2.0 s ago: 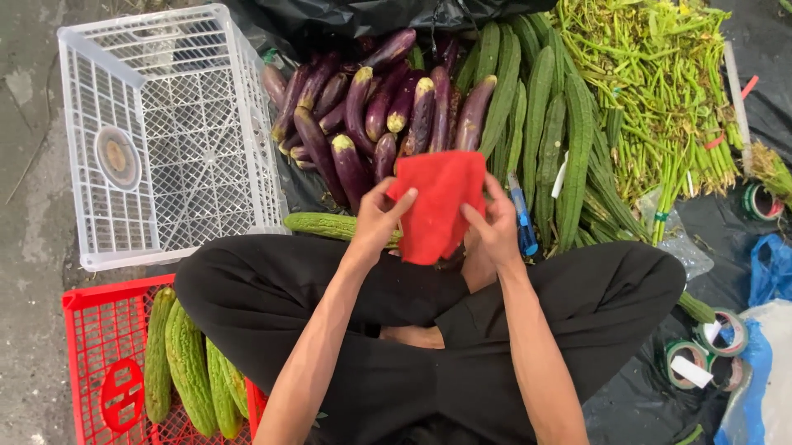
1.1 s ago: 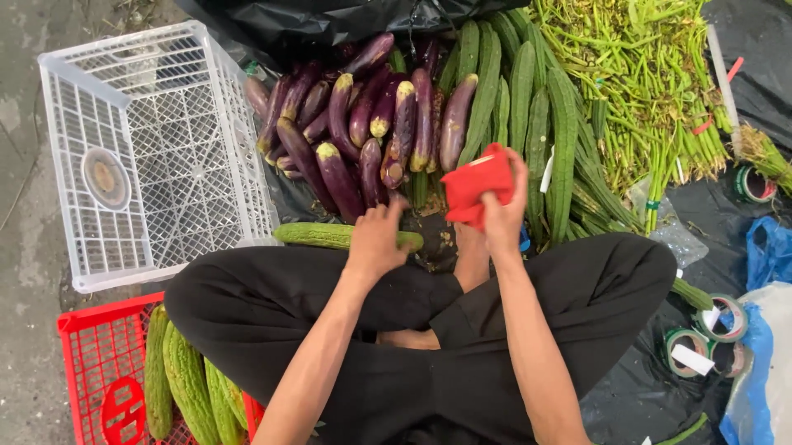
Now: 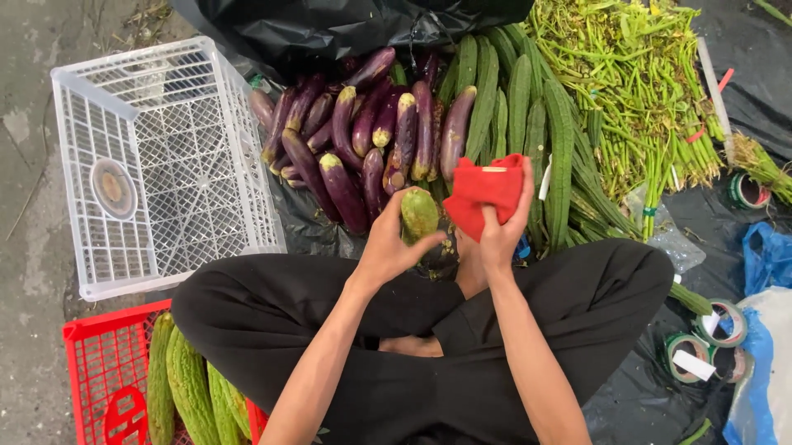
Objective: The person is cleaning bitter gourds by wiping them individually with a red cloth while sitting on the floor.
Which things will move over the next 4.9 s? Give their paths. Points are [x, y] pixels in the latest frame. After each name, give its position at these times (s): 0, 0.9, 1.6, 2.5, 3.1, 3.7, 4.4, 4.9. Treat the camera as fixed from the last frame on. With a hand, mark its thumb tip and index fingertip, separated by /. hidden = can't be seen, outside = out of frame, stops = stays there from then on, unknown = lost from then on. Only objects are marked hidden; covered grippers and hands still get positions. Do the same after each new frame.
red cloth: [483, 193] [431, 227] [424, 204] [399, 231] [432, 223] [471, 188] [445, 197] [446, 218]
light green bitter gourd: [418, 215] [441, 246] [438, 227] [423, 229] [412, 231] [411, 216] [406, 207] [413, 223]
left hand: [445, 236]/[425, 197] [442, 266]/[424, 244] [440, 259]/[423, 229] [433, 241]/[421, 223] [430, 239]/[422, 208] [436, 235]/[418, 206] [429, 228]/[412, 201] [427, 243]/[422, 209]
right hand: [487, 193]/[531, 159] [420, 267]/[427, 211] [447, 232]/[459, 192] [386, 245]/[384, 213] [422, 222]/[446, 197] [497, 186]/[480, 181] [458, 197]/[461, 178] [442, 222]/[443, 202]

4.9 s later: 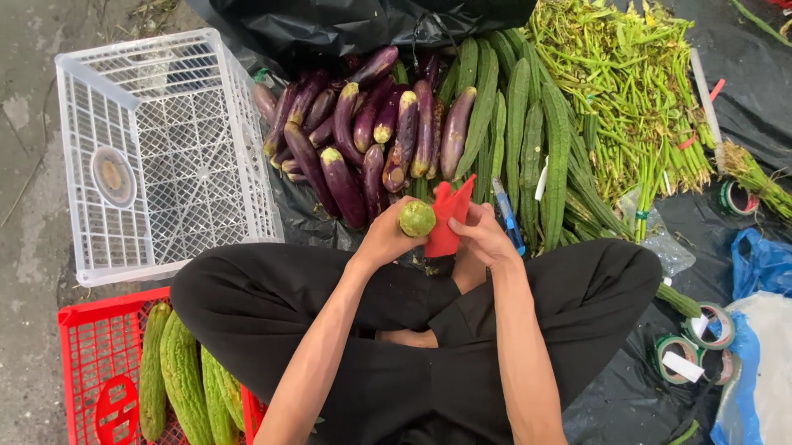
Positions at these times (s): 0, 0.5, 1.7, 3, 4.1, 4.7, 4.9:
red cloth: [448, 216] [469, 202] [438, 241] [461, 205] [458, 222] [459, 197] [479, 204]
light green bitter gourd: [416, 220] [411, 206] [412, 223] [420, 208] [424, 209] [426, 209] [438, 211]
left hand: [429, 241]/[425, 207] [432, 226]/[418, 201] [429, 245]/[430, 215] [435, 227]/[426, 188] [426, 227]/[428, 189] [437, 228]/[430, 187] [440, 232]/[437, 190]
right hand: [444, 220]/[445, 201] [465, 196]/[462, 186] [428, 232]/[431, 211] [456, 207]/[461, 193] [447, 214]/[456, 195] [451, 207]/[459, 210] [482, 207]/[475, 196]

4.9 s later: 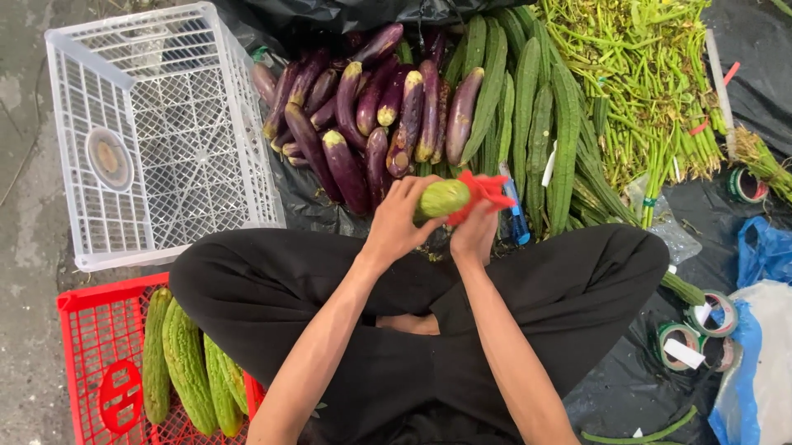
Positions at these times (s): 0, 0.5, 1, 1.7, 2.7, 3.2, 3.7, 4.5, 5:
red cloth: [483, 194] [447, 211] [414, 187] [385, 199] [449, 195] [456, 192] [441, 189] [451, 218] [466, 208]
light green bitter gourd: [441, 200] hidden hidden hidden [418, 216] [413, 198] [416, 198] [429, 193] [432, 195]
left hand: [442, 222]/[440, 179] [442, 221]/[442, 185] [435, 231]/[434, 200] [427, 256]/[428, 221] [434, 236]/[430, 199] [440, 215]/[422, 169] [440, 214]/[424, 178] [428, 224]/[431, 167] [429, 222]/[432, 174]
right hand: [485, 197]/[478, 186] [432, 209]/[446, 195] [401, 195]/[432, 190] [383, 213]/[406, 204] [448, 176]/[461, 178] [468, 175]/[470, 172] [439, 175]/[437, 176] [424, 210]/[454, 194] [459, 206]/[466, 174]

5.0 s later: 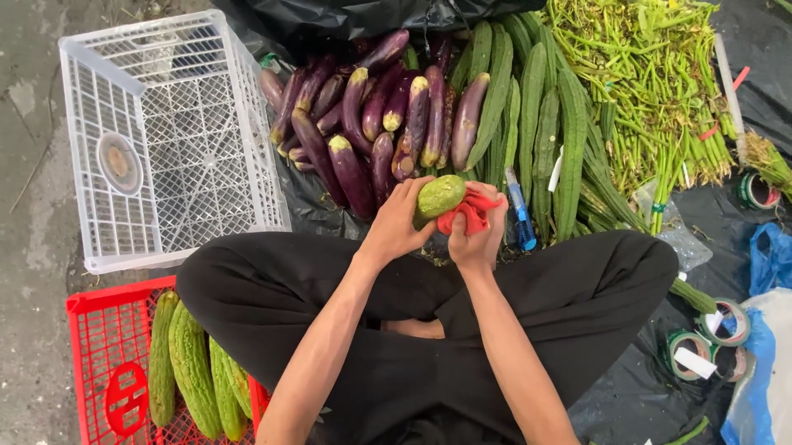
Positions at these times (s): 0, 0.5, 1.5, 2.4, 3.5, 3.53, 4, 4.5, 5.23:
red cloth: [470, 211] [475, 200] [442, 203] [444, 202] [481, 188] [473, 183] [449, 185] [483, 163] [458, 196]
light green bitter gourd: [437, 198] [435, 188] [415, 189] [416, 199] [430, 189] [428, 188] [419, 196] [423, 187] [425, 183]
left hand: [434, 225]/[436, 177] [436, 215]/[427, 173] [429, 217]/[413, 167] [429, 229]/[420, 181] [443, 215]/[423, 193] [443, 214]/[423, 192] [444, 218]/[423, 193] [444, 209]/[427, 176] [444, 212]/[424, 174]
right hand: [463, 209]/[470, 177] [470, 196]/[477, 191] [431, 203]/[442, 185] [441, 193]/[440, 184] [434, 228]/[466, 161] [424, 222]/[456, 155] [423, 197]/[434, 164] [487, 142]/[490, 147] [440, 202]/[457, 185]

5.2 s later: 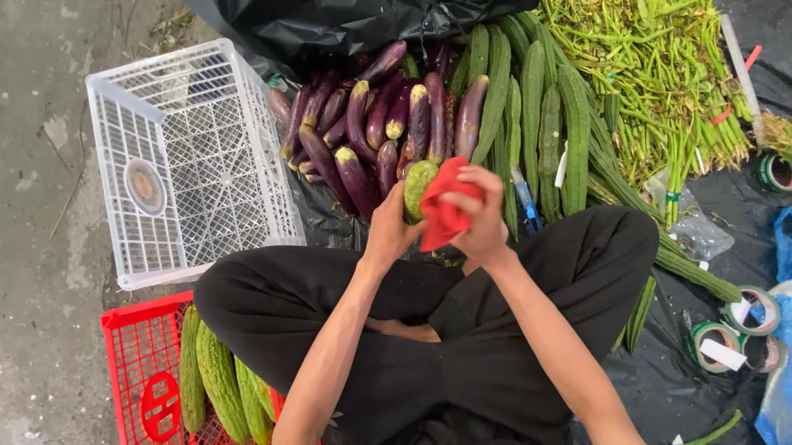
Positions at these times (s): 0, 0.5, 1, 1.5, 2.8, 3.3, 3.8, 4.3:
red cloth: [448, 201] [442, 207] [444, 196] [461, 192] [446, 200] [456, 198] [441, 194] [468, 192]
light green bitter gourd: [418, 192] [409, 188] [417, 189] [414, 184] [422, 199] [420, 187] [424, 175] [415, 184]
left hand: [439, 218]/[417, 183] [430, 217]/[405, 180] [444, 221]/[418, 182] [437, 214]/[406, 177] [441, 231]/[417, 202] [436, 224]/[423, 186] [442, 225]/[426, 180] [435, 215]/[411, 169]
right hand: [432, 208]/[445, 191] [445, 220]/[434, 197] [439, 200]/[439, 173] [453, 204]/[452, 175] [439, 200]/[436, 184] [447, 200]/[439, 186] [444, 194]/[423, 177] [468, 204]/[462, 169]

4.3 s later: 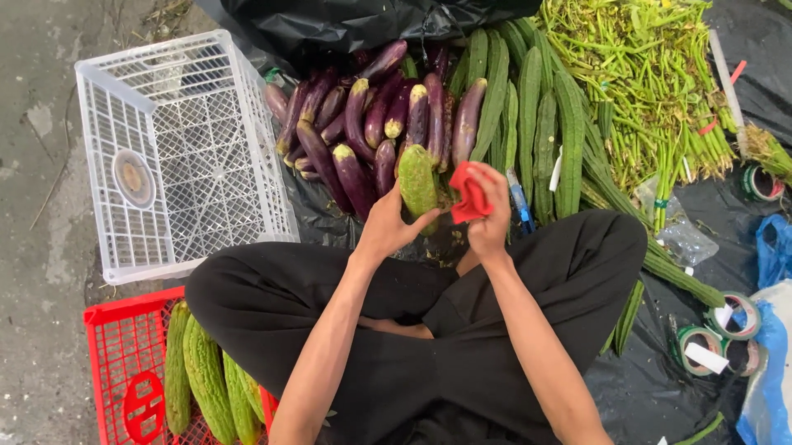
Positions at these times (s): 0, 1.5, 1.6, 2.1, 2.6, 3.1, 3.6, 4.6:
red cloth: [470, 193] [464, 205] [483, 195] [455, 206] [473, 188] [445, 209] [468, 193] [463, 196]
light green bitter gourd: [417, 183] [430, 184] [426, 188] [425, 201] [425, 190] [421, 184] [406, 188] [430, 208]
left hand: [436, 215]/[413, 168] [441, 223]/[427, 180] [438, 224]/[424, 180] [441, 233]/[437, 195] [438, 223]/[418, 177] [437, 226]/[416, 179] [396, 187]/[404, 166] [398, 193]/[422, 176]
right hand: [470, 204]/[465, 170] [482, 242]/[455, 194] [491, 239]/[478, 175] [435, 206]/[438, 182] [468, 194]/[482, 173] [440, 206]/[439, 190] [471, 191]/[479, 178] [455, 192]/[456, 173]

